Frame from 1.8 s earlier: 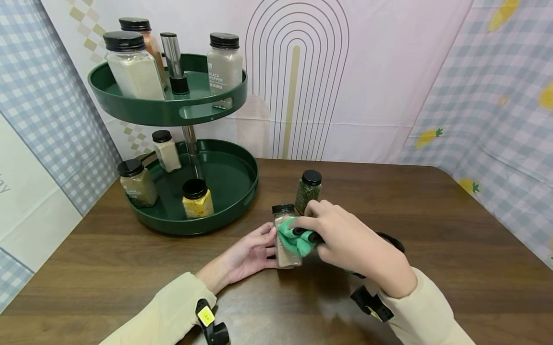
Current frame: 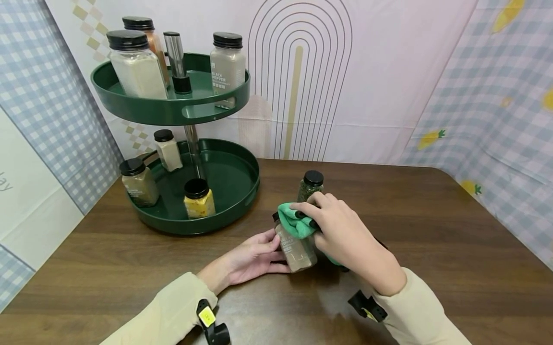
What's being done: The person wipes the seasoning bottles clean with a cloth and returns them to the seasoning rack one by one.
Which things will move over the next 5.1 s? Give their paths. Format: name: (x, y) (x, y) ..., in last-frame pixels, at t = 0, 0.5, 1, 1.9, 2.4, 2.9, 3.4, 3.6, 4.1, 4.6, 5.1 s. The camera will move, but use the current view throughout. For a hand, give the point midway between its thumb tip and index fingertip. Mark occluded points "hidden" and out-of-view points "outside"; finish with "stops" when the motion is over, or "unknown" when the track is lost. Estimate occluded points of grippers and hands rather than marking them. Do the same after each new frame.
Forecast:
beige seasoning bottle with black lid: (293, 244) (291, 240) (290, 240) (292, 242) (291, 238) (289, 232) (290, 249) (290, 250) (291, 250) (289, 240) (291, 250)
green cleaning cloth: (296, 221) (300, 240) (312, 264) (297, 224) (300, 243) (315, 266) (306, 222) (300, 224) (296, 238) (296, 271) (309, 231)
right hand: (306, 214) (312, 233) (323, 256) (307, 220) (310, 242) (321, 254) (314, 215) (310, 217) (308, 235) (308, 265) (318, 225)

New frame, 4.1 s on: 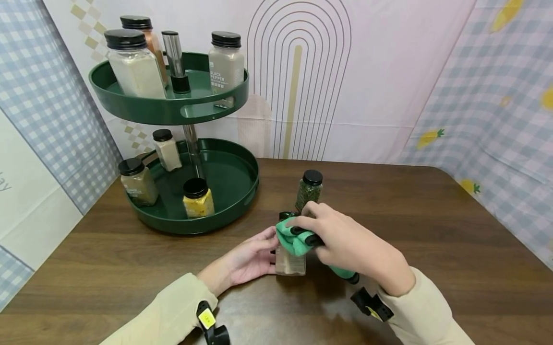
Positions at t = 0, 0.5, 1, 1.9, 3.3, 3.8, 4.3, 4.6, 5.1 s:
green cleaning cloth: (296, 237) (295, 270) (308, 231) (302, 267) (310, 233) (306, 262) (309, 254) (299, 229) (299, 236)
right hand: (307, 234) (307, 264) (317, 224) (313, 262) (320, 227) (318, 257) (319, 244) (311, 221) (308, 233)

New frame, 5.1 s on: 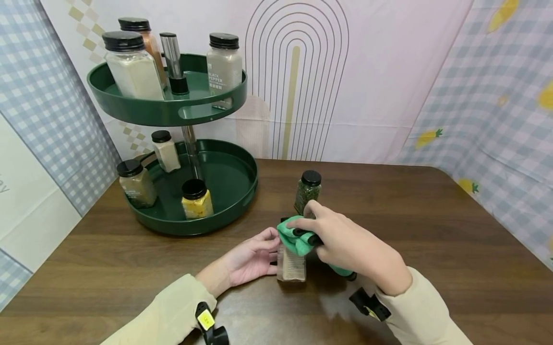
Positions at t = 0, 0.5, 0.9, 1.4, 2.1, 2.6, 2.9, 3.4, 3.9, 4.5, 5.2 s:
beige seasoning bottle with black lid: (292, 255) (288, 243) (290, 243) (293, 252) (291, 257) (286, 235) (282, 236) (282, 238) (286, 244) (284, 234) (282, 237)
green cleaning cloth: (297, 237) (295, 274) (307, 258) (287, 220) (288, 235) (289, 283) (311, 233) (303, 215) (299, 224) (294, 270) (300, 234)
left hand: (282, 237) (283, 235) (283, 236) (285, 234) (286, 232) (281, 229) (282, 222) stops
right hand: (306, 234) (307, 268) (315, 248) (302, 217) (303, 230) (301, 265) (322, 226) (312, 209) (311, 220) (305, 261) (313, 229)

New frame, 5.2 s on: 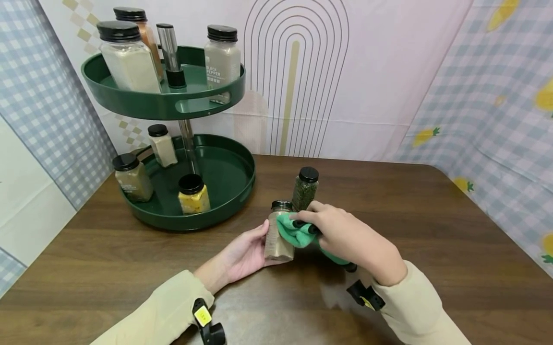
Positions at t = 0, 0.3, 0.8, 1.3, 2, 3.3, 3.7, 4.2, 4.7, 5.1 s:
beige seasoning bottle with black lid: (279, 233) (279, 230) (278, 234) (275, 235) (281, 243) (271, 225) (281, 237) (278, 227) (278, 229) (270, 222)
green cleaning cloth: (297, 230) (293, 253) (305, 217) (296, 227) (295, 221) (310, 220) (293, 212) (291, 227) (319, 237) (311, 223)
right hand: (310, 225) (308, 248) (315, 213) (308, 225) (308, 217) (319, 213) (307, 206) (305, 220) (331, 231) (317, 216)

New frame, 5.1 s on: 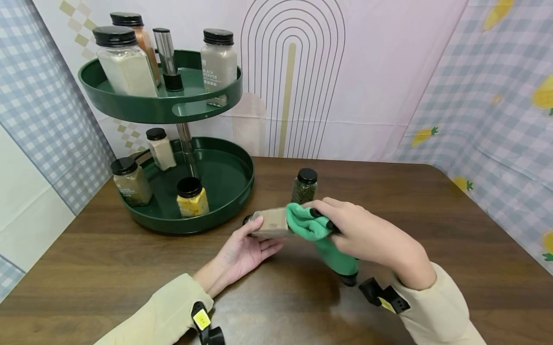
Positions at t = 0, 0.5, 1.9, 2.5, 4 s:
beige seasoning bottle with black lid: (269, 224) (281, 257) (278, 238) stops
green cleaning cloth: (310, 224) (300, 229) (300, 226) (312, 232) (310, 234)
left hand: (268, 217) (292, 246) (292, 235) (293, 235) (296, 237)

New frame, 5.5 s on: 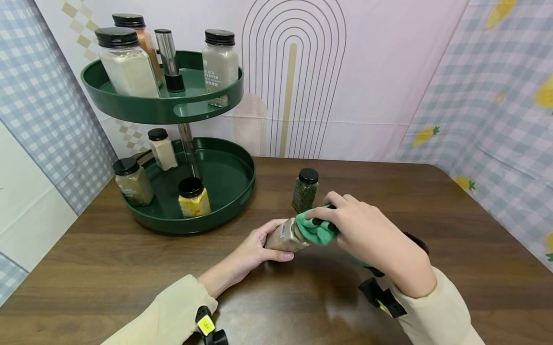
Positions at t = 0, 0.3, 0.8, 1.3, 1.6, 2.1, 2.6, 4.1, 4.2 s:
green cleaning cloth: (316, 228) (324, 233) (314, 222) (307, 231) (308, 237) (314, 249) (305, 238) (311, 227) (313, 228)
right hand: (325, 223) (329, 229) (322, 215) (315, 223) (317, 229) (324, 243) (315, 228) (319, 219) (322, 221)

